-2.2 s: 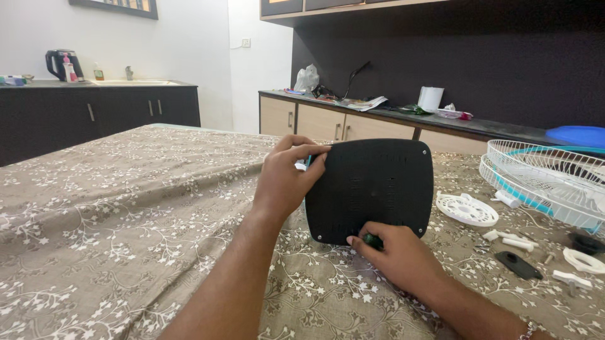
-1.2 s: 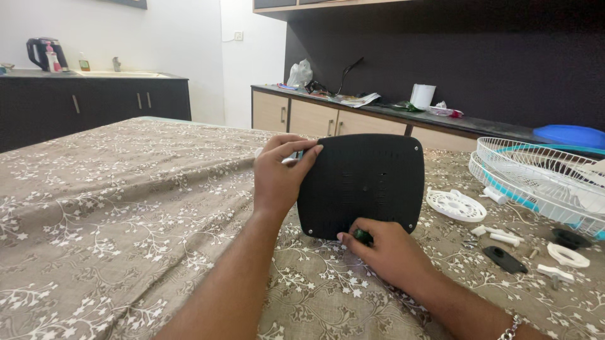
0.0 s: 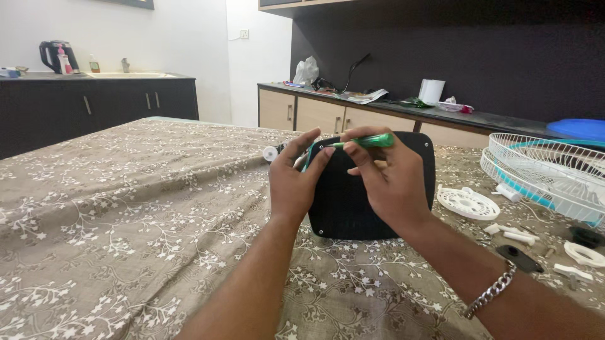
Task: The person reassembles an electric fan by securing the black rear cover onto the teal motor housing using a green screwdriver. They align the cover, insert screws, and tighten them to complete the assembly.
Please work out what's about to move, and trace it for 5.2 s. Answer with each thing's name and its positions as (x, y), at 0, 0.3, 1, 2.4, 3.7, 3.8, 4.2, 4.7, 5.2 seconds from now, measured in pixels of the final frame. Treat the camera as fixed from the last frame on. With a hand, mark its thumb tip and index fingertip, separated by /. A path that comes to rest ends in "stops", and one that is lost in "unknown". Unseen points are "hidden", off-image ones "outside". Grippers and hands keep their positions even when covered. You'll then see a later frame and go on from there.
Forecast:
green screwdriver: (364, 142) (355, 147) (352, 144) hidden hidden hidden (340, 154) hidden hidden
right hand: (351, 148)/(351, 136) (339, 152)/(342, 141) (336, 150)/(339, 138) (328, 160)/(317, 133) (329, 157)/(321, 132) (333, 163)/(319, 135) (331, 160)/(336, 142) (326, 165)/(315, 148) (328, 157)/(317, 136)

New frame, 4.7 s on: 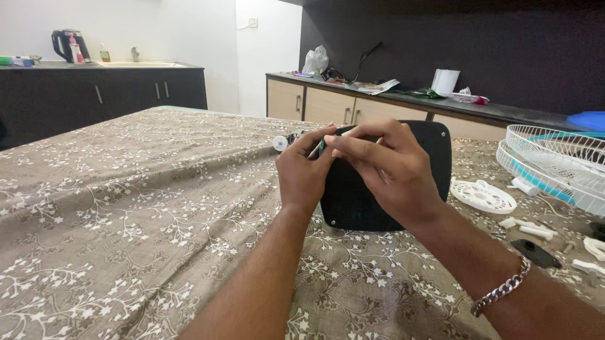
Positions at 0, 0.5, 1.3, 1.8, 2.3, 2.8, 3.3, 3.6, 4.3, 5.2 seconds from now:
fan body with black and teal base: (385, 176) (385, 175) (384, 175) (385, 176) (381, 174) (385, 172) (384, 175) (385, 175) (385, 172) (403, 176)
green screwdriver: hidden hidden hidden hidden (335, 136) (356, 141) (342, 139) (341, 140) (337, 140) (399, 108)
left hand: (336, 142)/(331, 127) (336, 142)/(332, 131) (336, 142)/(333, 131) (330, 142)/(333, 130) (339, 147)/(324, 123) (335, 142)/(331, 131) (335, 144)/(328, 127) (336, 143)/(325, 123) (332, 140)/(331, 138) (379, 173)/(346, 135)
right hand: (341, 155)/(331, 137) (343, 146)/(334, 124) (340, 145)/(329, 116) (338, 155)/(325, 136) (344, 148)/(329, 117) (338, 143)/(343, 130) (352, 144)/(335, 117) (347, 146)/(332, 126) (346, 151)/(329, 115) (386, 113)/(395, 102)

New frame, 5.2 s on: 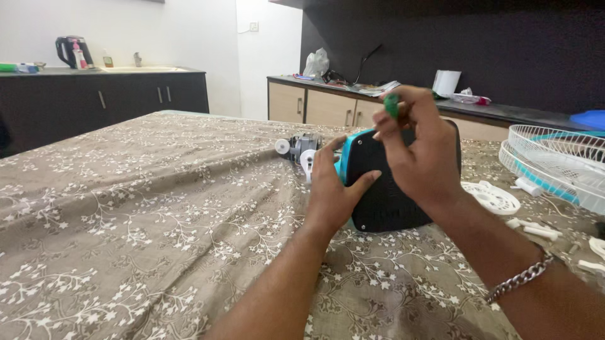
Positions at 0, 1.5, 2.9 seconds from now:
fan body with black and teal base: (399, 176) (315, 161) (285, 211)
green screwdriver: (392, 108) (515, 270) hidden
left hand: (374, 172)/(342, 135) (247, 131)/(258, 121) (193, 120)/(206, 114)
right hand: (380, 113)/(388, 101) (473, 226)/(479, 225) (332, 146)/(342, 158)

